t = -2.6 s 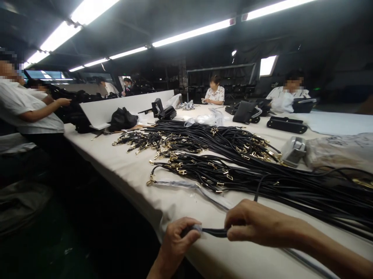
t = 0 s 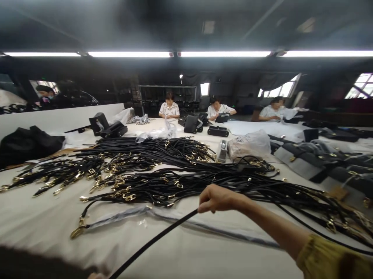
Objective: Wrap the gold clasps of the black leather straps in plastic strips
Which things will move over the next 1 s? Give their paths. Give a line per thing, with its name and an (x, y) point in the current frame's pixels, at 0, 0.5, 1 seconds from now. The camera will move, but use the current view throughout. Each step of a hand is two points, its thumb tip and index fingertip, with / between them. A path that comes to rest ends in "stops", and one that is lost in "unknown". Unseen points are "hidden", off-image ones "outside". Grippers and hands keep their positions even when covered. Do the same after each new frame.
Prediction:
black leather strap with gold clasps: (160, 235) (150, 239) (104, 228)
translucent plastic sleeve: hidden (123, 265) outside
right hand: (197, 216)/(198, 216) (178, 224)/(182, 214) (169, 149)/(190, 147)

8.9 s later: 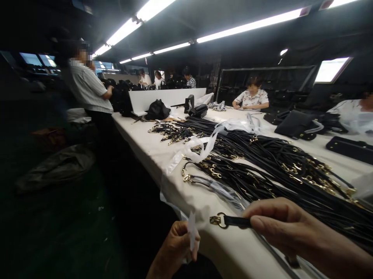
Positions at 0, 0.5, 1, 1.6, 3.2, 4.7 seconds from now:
black leather strap with gold clasps: (239, 222) (237, 223) (235, 224) (215, 229) (266, 255) (326, 254)
translucent plastic sleeve: (190, 229) (195, 224) (199, 218) (190, 234) (259, 257) (237, 263)

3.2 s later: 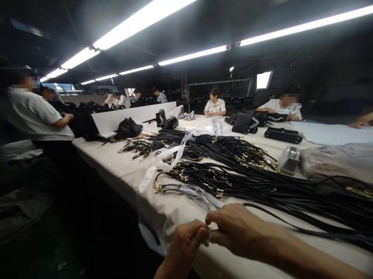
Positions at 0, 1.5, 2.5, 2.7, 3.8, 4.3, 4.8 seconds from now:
black leather strap with gold clasps: (211, 231) (244, 213) (205, 229) (206, 228) hidden (185, 171) (168, 158)
translucent plastic sleeve: (206, 235) (191, 247) (196, 231) (202, 229) hidden hidden hidden
left hand: (205, 226)/(207, 242) (168, 252)/(171, 230) (196, 229)/(200, 237) (201, 228)/(202, 233) unknown
right hand: (216, 235)/(213, 230) (198, 237)/(208, 236) (210, 232)/(215, 239) (208, 234)/(214, 232) unknown

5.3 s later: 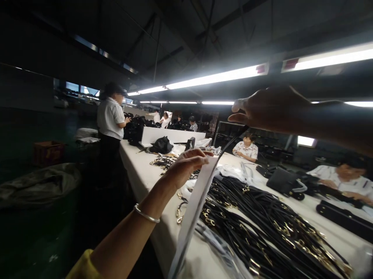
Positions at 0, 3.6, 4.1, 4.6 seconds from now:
black leather strap with gold clasps: (213, 170) (227, 256) stops
translucent plastic sleeve: (194, 209) (247, 259) stops
black leather strap with gold clasps: hidden (236, 229) (221, 218) (218, 225)
right hand: (227, 122)/(239, 116) (233, 226)/(235, 231) (217, 213)/(221, 219) (208, 225)/(202, 226)

